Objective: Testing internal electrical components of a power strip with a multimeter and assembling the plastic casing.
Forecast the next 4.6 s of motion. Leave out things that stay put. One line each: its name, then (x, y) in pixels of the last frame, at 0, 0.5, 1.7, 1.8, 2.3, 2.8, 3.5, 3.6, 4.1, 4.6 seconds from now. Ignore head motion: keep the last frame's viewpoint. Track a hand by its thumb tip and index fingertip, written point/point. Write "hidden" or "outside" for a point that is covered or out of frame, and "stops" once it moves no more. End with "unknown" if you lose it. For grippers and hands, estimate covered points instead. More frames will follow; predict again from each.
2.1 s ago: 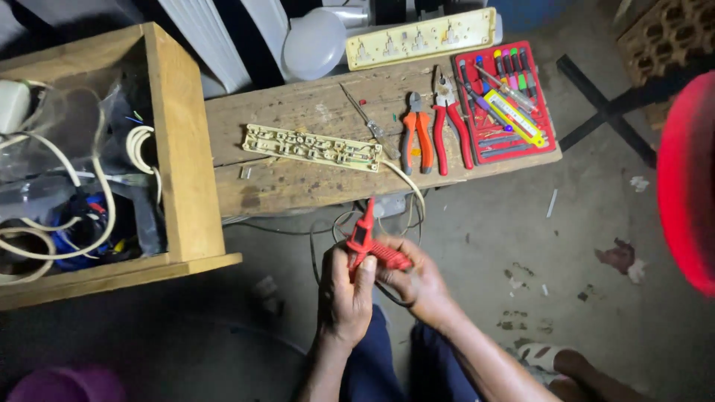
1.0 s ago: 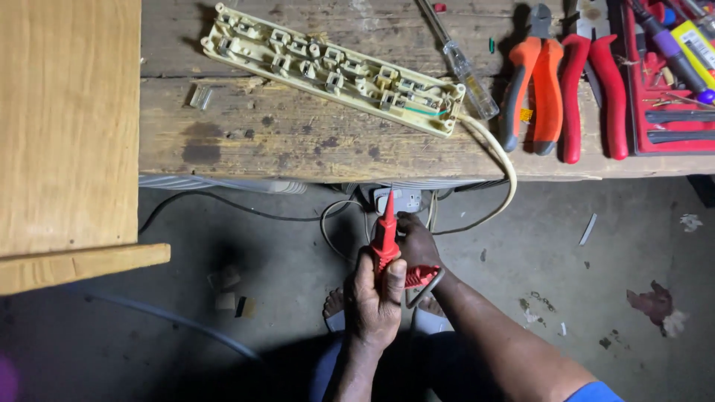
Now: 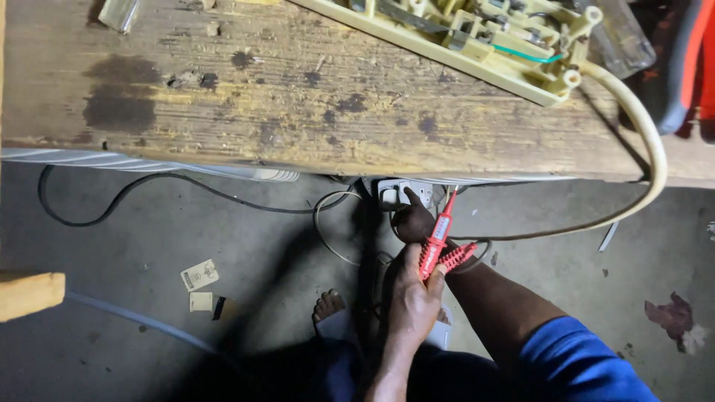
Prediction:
red voltage tester with probes: (436, 246) (442, 243) (419, 273) (428, 273) hidden hidden hidden hidden hidden outside
open power strip base with contacts: (436, 22) (436, 22) (436, 22) (436, 22) (436, 22) (436, 22) outside outside outside outside
cream plug with cord: (389, 198) hidden (437, 251) (491, 257) hidden hidden outside outside outside hidden
left hand: (439, 269)/(426, 249) (439, 268)/(422, 245) (416, 306)/(415, 304) (434, 329)/(442, 315) unknown
right hand: (399, 216)/(393, 220) (394, 211)/(382, 206) (415, 274)/(418, 253) (460, 293)/(455, 280) unknown

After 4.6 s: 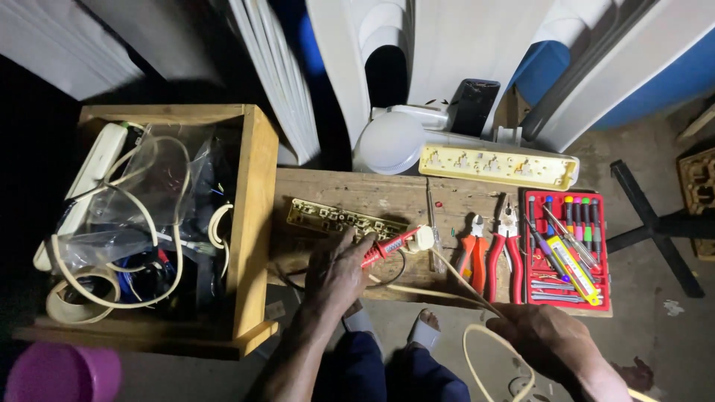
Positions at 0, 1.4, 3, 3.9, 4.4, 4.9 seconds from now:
red voltage tester with probes: (378, 252) (375, 251) (357, 222) (346, 230) (337, 222) (347, 230)
cream plug with cord: (422, 238) (411, 218) hidden (370, 183) (364, 179) (350, 184)
left hand: (361, 270)/(372, 234) (352, 267)/(364, 231) (353, 240)/(346, 231) (347, 254)/(328, 226) (329, 238)/(319, 210) (352, 240)/(336, 225)
right hand: (486, 321)/(492, 313) (470, 247)/(484, 270) unknown

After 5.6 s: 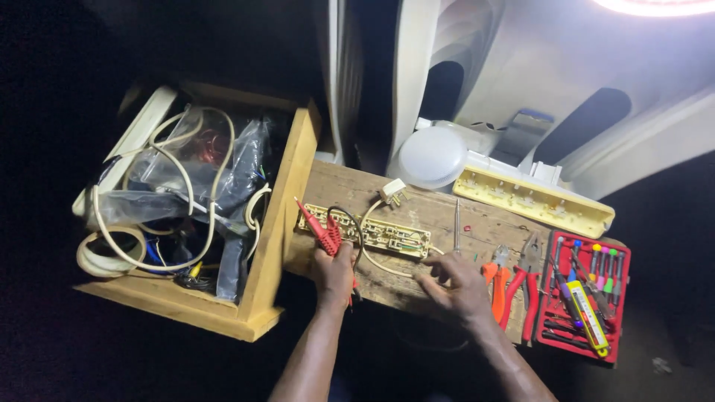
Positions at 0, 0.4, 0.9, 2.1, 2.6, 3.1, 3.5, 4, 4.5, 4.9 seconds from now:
red voltage tester with probes: (327, 238) (319, 239) (334, 254) (359, 258) (353, 255) (342, 255) (342, 258) (342, 283) (356, 282) (374, 286)
open power strip base with contacts: (364, 232) (364, 232) (364, 232) (366, 244) (366, 237) (365, 236) (364, 248) (370, 276) stops
cream plug with cord: (393, 191) (388, 185) (410, 187) (393, 206) stops
left hand: (349, 244)/(347, 246) (344, 245)/(338, 239) (358, 260)/(354, 253) (387, 261)/(380, 260) (380, 263)/(377, 256) (368, 261)/(367, 260) (368, 262)/(367, 246) (370, 278)/(367, 278) (376, 275)/(377, 268) (389, 285)/(393, 269)
right hand: (420, 271)/(427, 259) (410, 290)/(411, 276) (447, 274)/(445, 265) (406, 293)/(411, 259) (406, 277)/(415, 250) (407, 280)/(415, 246) (402, 289)/(412, 248) (442, 283)/(437, 273) (370, 323)/(380, 290) (382, 322)/(394, 280)

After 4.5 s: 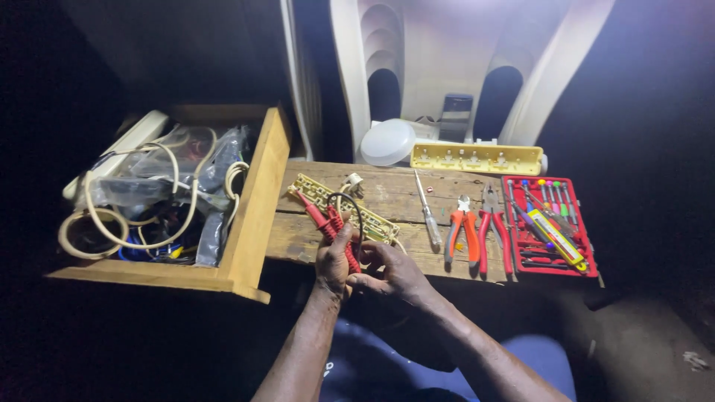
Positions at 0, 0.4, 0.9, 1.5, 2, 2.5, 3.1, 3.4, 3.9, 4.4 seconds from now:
red voltage tester with probes: (333, 227) (351, 228) (388, 216) (402, 197) (395, 188) (362, 155) (164, 137) (214, 161) stops
cream plug with cord: (354, 182) (354, 182) (445, 196) hidden hidden (416, 191) (414, 193) (416, 192) (417, 194) (422, 188)
left hand: (351, 220)/(353, 221) (363, 221)/(367, 217) (413, 216)/(396, 224) (430, 263)/(403, 212) (392, 232)/(394, 195) (359, 198)/(360, 159) (161, 190)/(169, 155) (198, 200)/(182, 167) (267, 208)/(271, 180) (405, 255)/(403, 246)
right hand: (354, 278)/(359, 244) (368, 280)/(371, 232) (403, 266)/(397, 231) (401, 229)/(402, 223) (426, 197)/(398, 205) (399, 240)/(389, 218) (403, 211)/(398, 214) (406, 211)/(401, 214) (399, 220)/(400, 220) (406, 223)/(411, 224)

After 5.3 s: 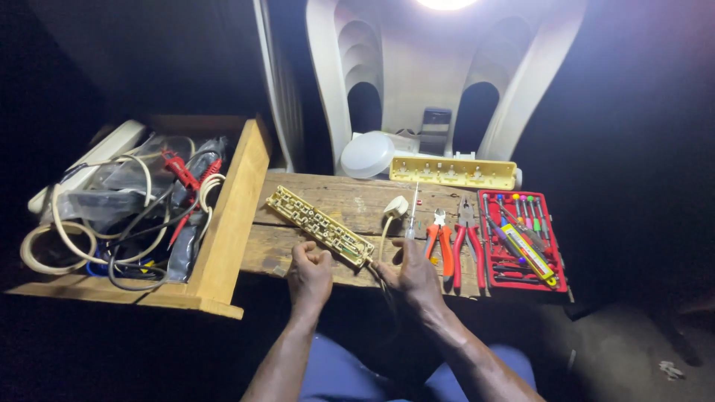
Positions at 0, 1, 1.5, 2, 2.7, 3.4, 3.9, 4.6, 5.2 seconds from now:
cream plastic power strip cover: (452, 172) (450, 170) (452, 166) (457, 166) (404, 209) (379, 278) (393, 291) (397, 302) (400, 307)
left hand: (322, 254)/(313, 247) (365, 276)/(357, 273) (362, 275)/(358, 272) (361, 273)/(358, 270) (361, 240)/(368, 236) (335, 257)/(353, 246) (349, 261)/(368, 253) (365, 257)/(377, 266) (365, 260)/(382, 269)
right hand: (373, 266)/(391, 245) (472, 164)/(473, 148) (477, 155)/(472, 149) (490, 158)/(487, 154) (448, 217)/(440, 215) (448, 194)/(443, 196) (438, 203)/(437, 206) (393, 285)/(392, 277) (408, 290)/(401, 288)

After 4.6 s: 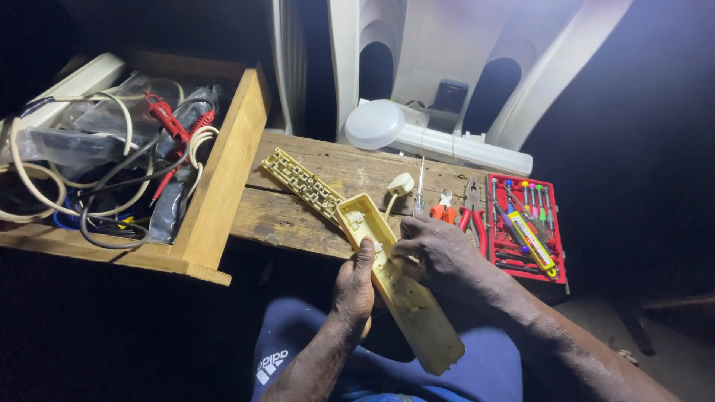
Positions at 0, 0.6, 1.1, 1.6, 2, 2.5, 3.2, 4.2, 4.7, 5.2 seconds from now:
cream plastic power strip cover: (399, 283) (401, 288) (404, 285) (411, 296) (412, 295) (431, 308) (439, 308) (400, 256) (474, 233) (508, 224)
left hand: (374, 233)/(382, 243) (373, 236)/(387, 247) (377, 237)/(391, 245) (383, 243)/(395, 255) (382, 249)/(396, 259) (399, 254)/(420, 270) (404, 256)/(427, 273) (326, 219)/(361, 230) (335, 236)/(344, 238) (337, 242)/(346, 242)
right hand: (398, 264)/(398, 256) (414, 272)/(406, 269) (404, 264)/(403, 252) (401, 272)/(408, 266) (403, 269)/(402, 270) (423, 277)/(414, 272) (431, 279)/(423, 274) (430, 254)/(387, 281) (498, 229)/(467, 243) (526, 237)/(505, 226)

